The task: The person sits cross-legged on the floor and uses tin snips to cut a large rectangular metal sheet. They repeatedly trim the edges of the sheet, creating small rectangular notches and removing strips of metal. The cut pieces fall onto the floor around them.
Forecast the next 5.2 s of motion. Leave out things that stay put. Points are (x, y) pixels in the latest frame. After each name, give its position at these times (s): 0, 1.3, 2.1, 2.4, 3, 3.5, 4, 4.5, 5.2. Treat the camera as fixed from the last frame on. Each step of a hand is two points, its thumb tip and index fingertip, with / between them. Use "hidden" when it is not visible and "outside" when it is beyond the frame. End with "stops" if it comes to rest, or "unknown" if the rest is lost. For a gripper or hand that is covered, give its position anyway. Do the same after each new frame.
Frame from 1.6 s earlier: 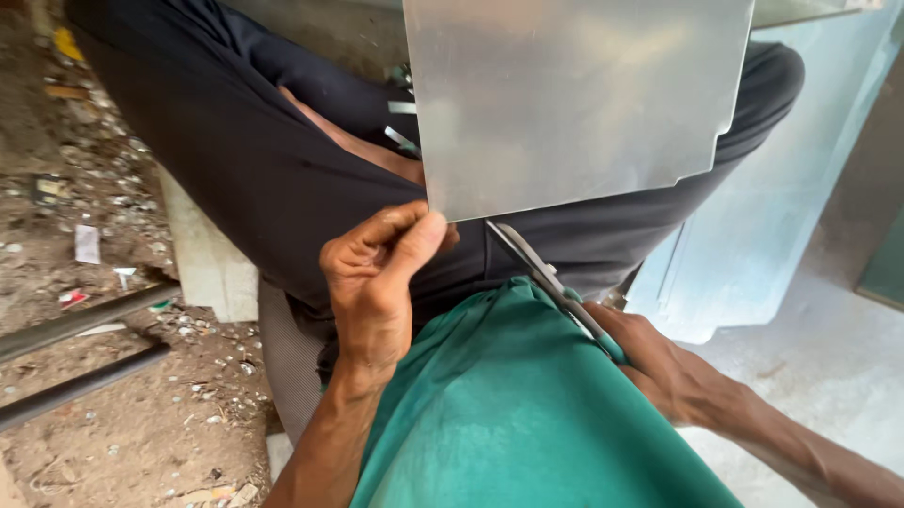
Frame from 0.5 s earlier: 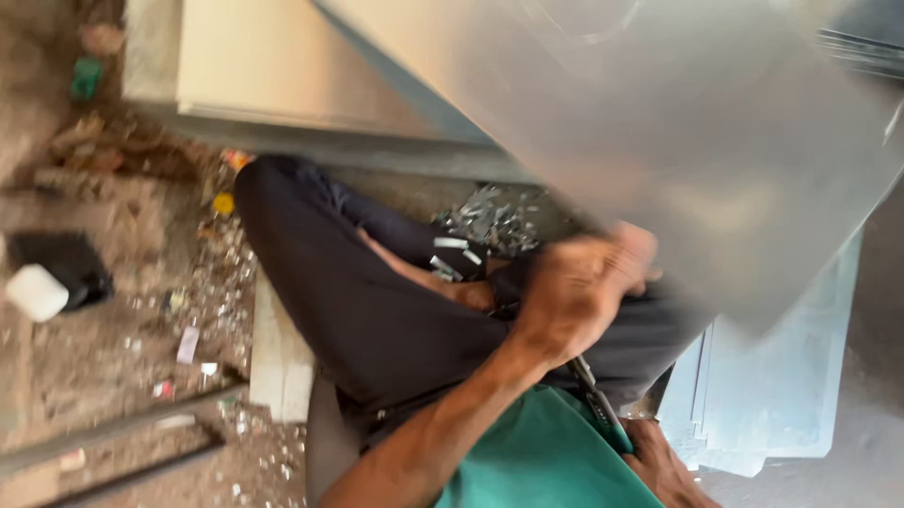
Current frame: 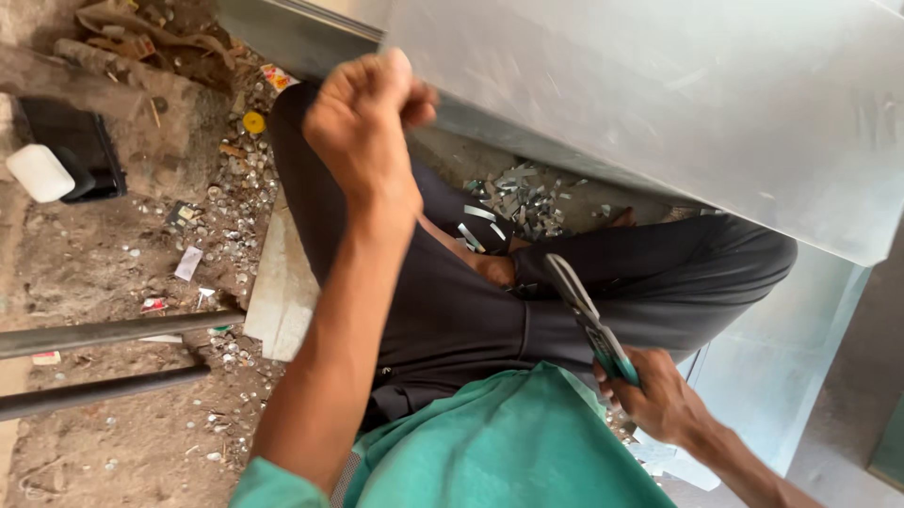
tin snips with green handles: (590, 322) (580, 312) (583, 297) (587, 296) (571, 293) (620, 309) (627, 299) (566, 298) (543, 285)
rectangular metal sheet: (657, 85) (680, 49) (644, 140) (652, 145) (648, 142) (563, 103) (554, 114) (547, 107) (537, 109)
left hand: (402, 67)/(407, 85) (489, 36)/(451, 114) (551, 205)/(557, 197) (571, 206)/(575, 196) (558, 86)/(536, 146) (654, 210)/(650, 211) (662, 207)/(657, 211) (495, 211)/(483, 207) (488, 222)/(484, 220)
right hand: (615, 377)/(603, 378) (626, 362)/(621, 363) (596, 379)/(569, 350) (587, 367)/(570, 350) (589, 369)/(573, 360) (603, 384)/(585, 346) (603, 371)/(593, 360) (615, 389)/(564, 332) (571, 347)/(557, 337)

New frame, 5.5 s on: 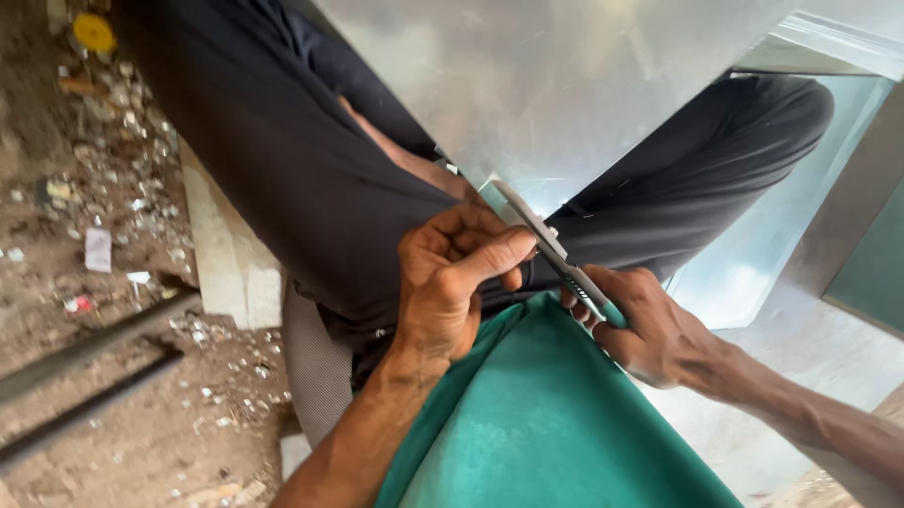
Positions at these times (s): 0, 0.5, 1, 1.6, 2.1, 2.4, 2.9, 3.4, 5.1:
tin snips with green handles: (554, 254) (589, 281) (614, 271) (666, 265) (678, 251) (663, 264) (646, 260) (629, 262) (602, 251)
rectangular metal sheet: (551, 78) (550, 69) (508, 27) (611, 34) (634, 42) (626, 40) (600, 40) (572, 43) outside
left hand: (521, 247)/(512, 240) (499, 187)/(478, 178) (513, 200)/(497, 200) (725, 187)/(728, 180) (728, 202)/(727, 201) (724, 190)/(719, 187) (716, 193)/(704, 181) (730, 193)/(709, 188) unknown
right hand: (610, 333)/(576, 311) (627, 339)/(620, 331) (613, 340)/(599, 338) (639, 348)/(617, 292) (649, 329)/(633, 307) (639, 348)/(617, 311) (643, 347)/(608, 296) (624, 338)/(608, 317) (599, 293)/(600, 268)

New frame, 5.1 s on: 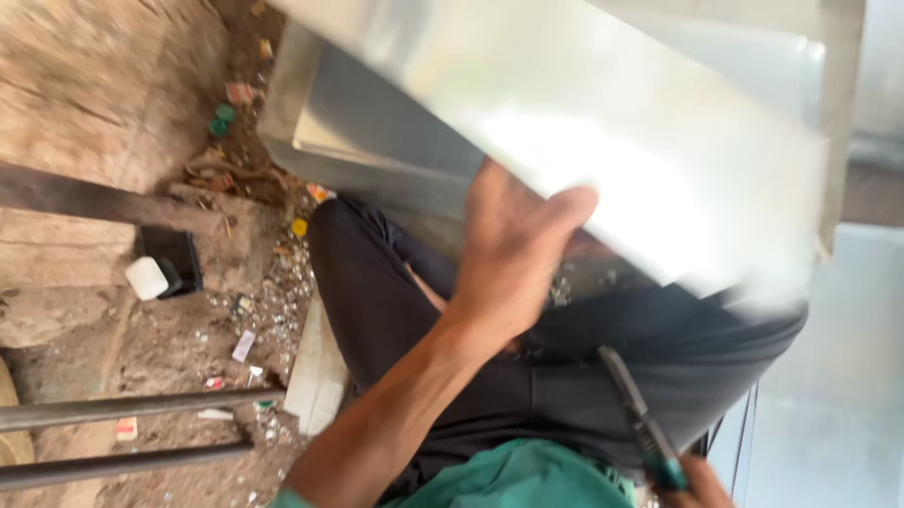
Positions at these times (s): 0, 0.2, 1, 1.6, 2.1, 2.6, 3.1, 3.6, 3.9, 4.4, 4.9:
tin snips with green handles: (638, 418) (590, 431) (620, 413) (643, 400) (584, 379) (594, 387) (660, 410) (653, 405) (655, 412) (662, 406) (635, 416)
rectangular metal sheet: (593, 120) outside outside hidden hidden hidden hidden hidden hidden hidden hidden
rectangular metal sheet: (403, 127) (403, 127) (403, 127) (577, 146) (565, 191) (553, 192) (556, 176) (615, 194) (620, 204) (622, 205) (501, 205)
left hand: (596, 186)/(583, 139) outside outside (422, 231)/(419, 241) (516, 295)/(523, 284) (502, 230)/(484, 279) (547, 298)/(552, 323) (629, 308)/(640, 310) (626, 327)/(629, 319) (637, 331)/(641, 331) (511, 316)/(517, 322)

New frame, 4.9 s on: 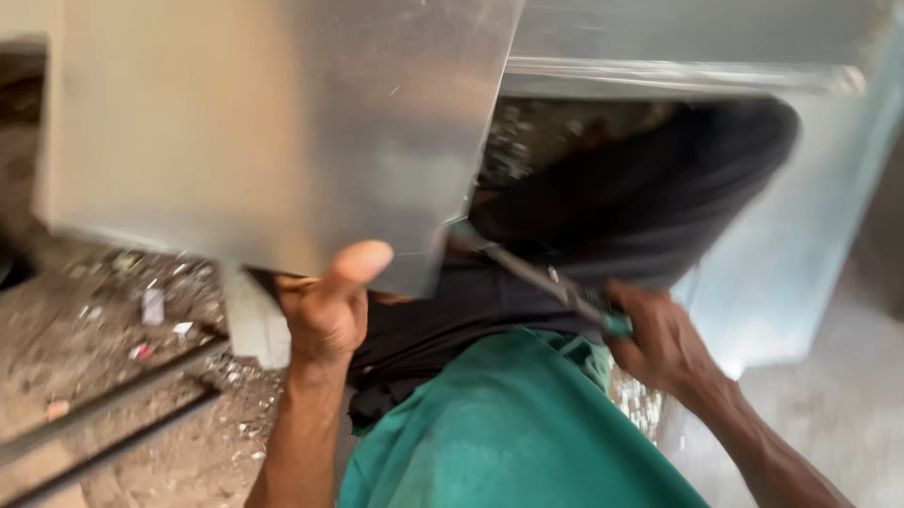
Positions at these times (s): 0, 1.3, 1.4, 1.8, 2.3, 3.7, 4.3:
tin snips with green handles: (554, 285) (488, 233) (505, 232) (479, 270) (504, 284) (597, 301) (587, 310)
rectangular metal sheet: (268, 120) (403, 85) (417, 91) (407, 109) (370, 120) (403, 130) (419, 135)
left hand: (385, 250)/(396, 254) (330, 275)/(306, 229) (337, 270)/(316, 225) (365, 257)/(356, 245) (381, 275)/(362, 249) (509, 262)/(525, 251) (571, 256)/(593, 252)
right hand: (612, 339)/(606, 324) (543, 281)/(536, 278) (558, 283)/(549, 277) (524, 371)/(477, 314) (541, 360)/(536, 345) (593, 394)/(570, 340) (582, 391)/(564, 369)

